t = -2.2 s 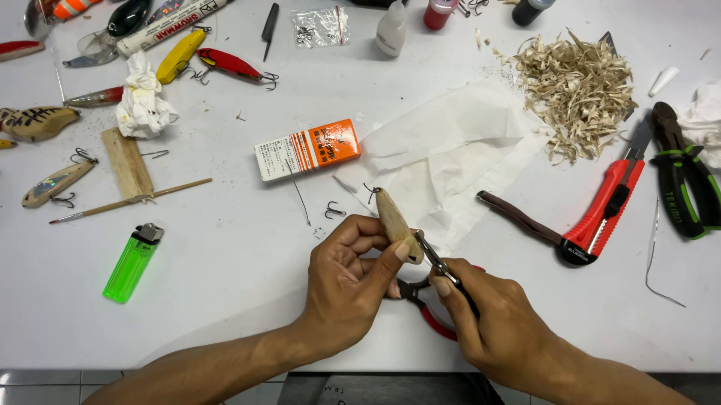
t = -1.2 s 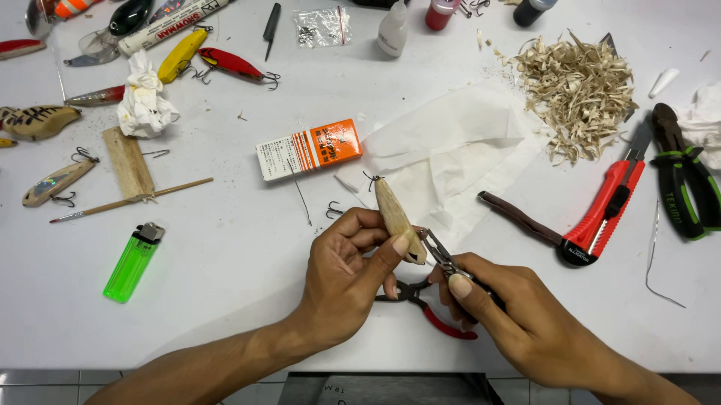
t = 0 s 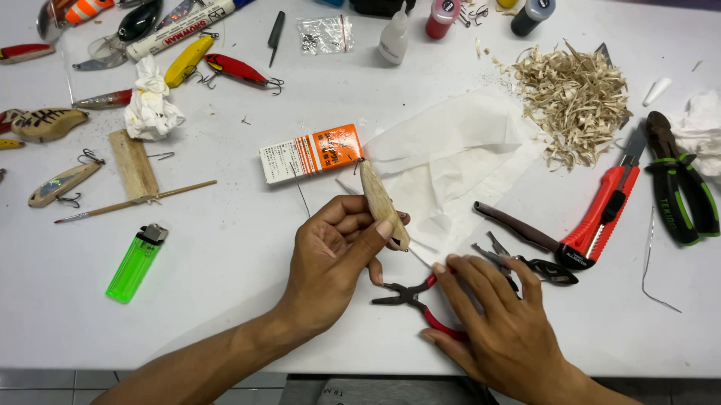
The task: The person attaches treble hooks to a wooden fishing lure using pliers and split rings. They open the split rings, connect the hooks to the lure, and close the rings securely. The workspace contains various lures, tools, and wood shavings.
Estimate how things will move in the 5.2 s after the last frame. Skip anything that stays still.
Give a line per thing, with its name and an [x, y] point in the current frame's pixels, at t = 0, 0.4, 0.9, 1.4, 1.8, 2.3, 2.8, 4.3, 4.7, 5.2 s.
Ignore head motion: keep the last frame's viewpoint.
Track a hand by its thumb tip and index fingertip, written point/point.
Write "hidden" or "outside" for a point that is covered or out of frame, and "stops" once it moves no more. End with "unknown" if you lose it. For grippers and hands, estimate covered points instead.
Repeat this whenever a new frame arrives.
unpainted wooden fishing lure: [382, 206] [377, 201] [391, 212] [398, 219] [399, 221] [399, 223] [400, 224] [409, 224] stops
red-handled pliers: [422, 297] [449, 298] [464, 293] [451, 283] [452, 279] [451, 276] [453, 276] [477, 288] [468, 293] [462, 290]
left hand: [389, 224]/[391, 212] [384, 220]/[385, 208] [399, 232]/[398, 219] [407, 238]/[406, 228] [410, 241]/[406, 230] [408, 244]/[405, 232] [409, 246]/[408, 230] [397, 241]/[424, 215] [406, 245]/[419, 225] [406, 245]/[410, 226]
right hand: [418, 330]/[439, 270] [453, 325]/[463, 278] [488, 293]/[442, 298] [467, 277]/[427, 297] [466, 275]/[429, 291] [458, 280]/[435, 290] [458, 282]/[436, 280] [477, 305]/[473, 267] [481, 305]/[448, 297] [477, 289]/[440, 305]

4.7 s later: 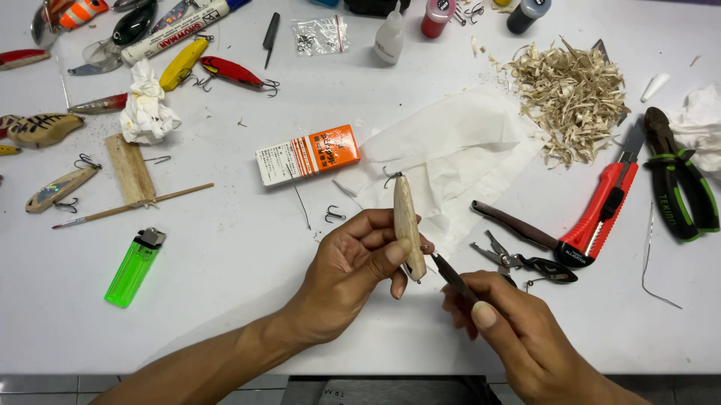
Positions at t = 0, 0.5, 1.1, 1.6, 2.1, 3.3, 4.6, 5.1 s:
unpainted wooden fishing lure: [407, 227] [404, 227] [402, 226] [401, 226] [401, 228] [401, 225] [342, 187] [297, 205]
red-handled pliers: [465, 295] [460, 291] [459, 283] [463, 283] [461, 280] [459, 278] [410, 289] [414, 295]
left hand: [403, 247]/[416, 227] [403, 247]/[407, 228] [404, 245]/[406, 231] [402, 245]/[404, 228] [401, 248]/[407, 225] [401, 243]/[405, 225] [336, 212]/[344, 178] [281, 228]/[288, 197]
right hand: [479, 307]/[447, 298] [475, 290]/[438, 306] [469, 288]/[443, 303] [465, 294]/[456, 277] [470, 289]/[450, 289] [467, 286]/[449, 294] [387, 312]/[400, 268] [341, 229]/[331, 205]

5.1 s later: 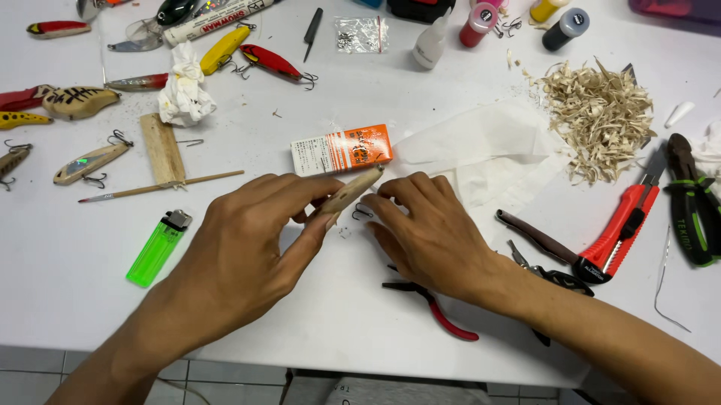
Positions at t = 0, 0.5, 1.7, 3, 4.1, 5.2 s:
unpainted wooden fishing lure: [347, 194] [308, 188] [453, 257] [491, 247] [482, 253] [481, 257]
dark metal treble hook: [360, 211] hidden [488, 246] [489, 254] [487, 260] [486, 261]
left hand: [330, 214]/[339, 185] [250, 190]/[275, 206] [448, 257]/[462, 249] [477, 265]/[493, 254] [484, 268]/[482, 243] [483, 267]/[487, 249]
right hand: [374, 223]/[367, 199] [378, 220]/[371, 225] [507, 252]/[495, 236] [506, 266]/[504, 255] [506, 268]/[509, 257] [502, 269]/[501, 263]

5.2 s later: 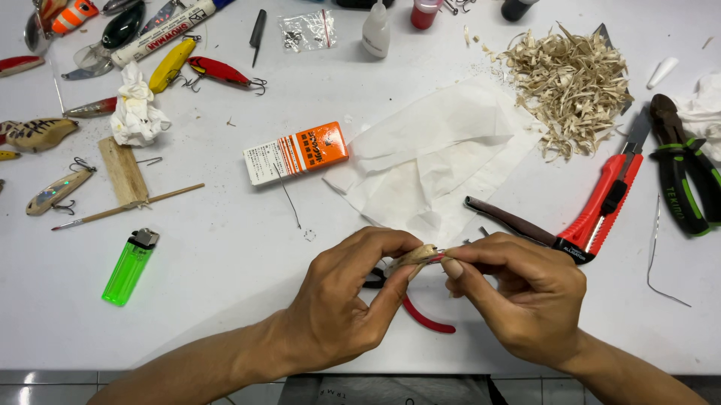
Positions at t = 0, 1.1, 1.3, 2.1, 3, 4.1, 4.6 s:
left hand: [417, 268]/[420, 249] [417, 268]/[417, 239] [413, 269]/[418, 243] [411, 271]/[418, 246] [412, 275]/[410, 248] [403, 280]/[400, 252] [402, 277]/[401, 255]
right hand: [450, 265]/[450, 258] [450, 265]/[450, 253] [450, 264]/[452, 256] [456, 263]/[459, 260] [446, 274]/[453, 275] [458, 268]/[447, 276] [448, 267]/[447, 277]

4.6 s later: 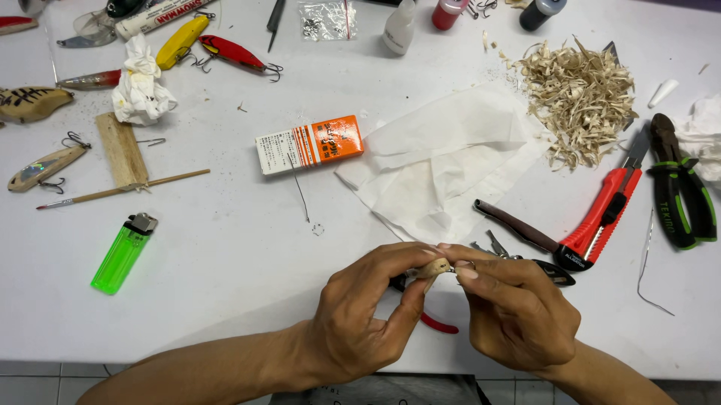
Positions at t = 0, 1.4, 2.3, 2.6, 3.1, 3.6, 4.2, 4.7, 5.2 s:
unpainted wooden fishing lure: [431, 269] [429, 266] [433, 268] [433, 266] [443, 270] [439, 284] [430, 262] [381, 196] [376, 193]
dark metal treble hook: [456, 268] [452, 266] hidden hidden [453, 278] [457, 286] [442, 235] [374, 163] [370, 163]
left hand: [424, 277]/[427, 255] [427, 274]/[429, 252] [427, 271]/[430, 255] [430, 270]/[432, 254] [438, 281]/[450, 258] [443, 285]/[450, 269] [424, 262]/[415, 236] [369, 202]/[351, 176] [365, 204]/[345, 175]
right hand: [464, 269]/[467, 279] [464, 268]/[466, 273] [459, 265]/[464, 271] [456, 265]/[460, 267] [470, 265]/[461, 263] [464, 263]/[460, 283] [507, 245]/[496, 251] [395, 332]/[426, 278] [403, 329]/[423, 269]

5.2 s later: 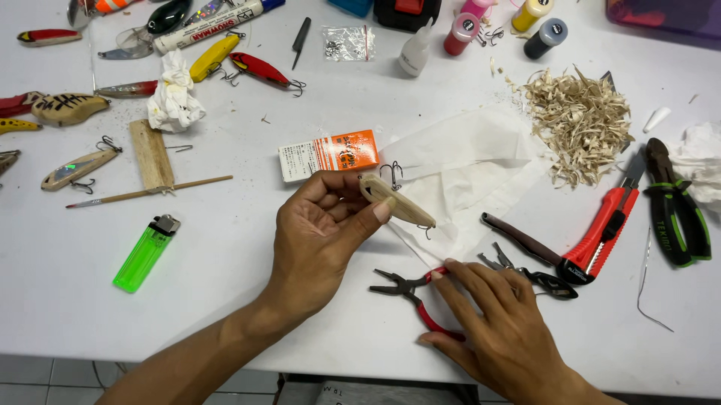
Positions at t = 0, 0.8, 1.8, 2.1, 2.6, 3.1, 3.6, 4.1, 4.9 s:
unpainted wooden fishing lure: [397, 201] [402, 208] [417, 228] [418, 229] [419, 230] [421, 231] [415, 252] [405, 262] [397, 272]
red-handled pliers: [420, 291] [419, 311] [472, 265] [471, 263] [471, 261] [474, 261] [458, 275] [449, 283] [449, 294]
dark metal treble hook: [392, 173] [399, 181] [421, 207] [423, 207] [425, 209] [426, 210] [411, 234] [397, 248] [397, 248]
left hand: [387, 211]/[367, 184] [393, 217]/[374, 190] [412, 240]/[398, 215] [413, 240]/[399, 217] [417, 242]/[402, 219] [416, 242]/[406, 212] [400, 233]/[414, 224] [394, 253]/[409, 247] [366, 246]/[399, 253]
right hand: [414, 335]/[435, 277] [420, 329]/[428, 288] [485, 270]/[457, 288] [484, 265]/[459, 288] [485, 263]/[460, 287] [486, 263]/[463, 288] [472, 280]/[457, 304] [461, 288]/[447, 307] [464, 282]/[443, 325]

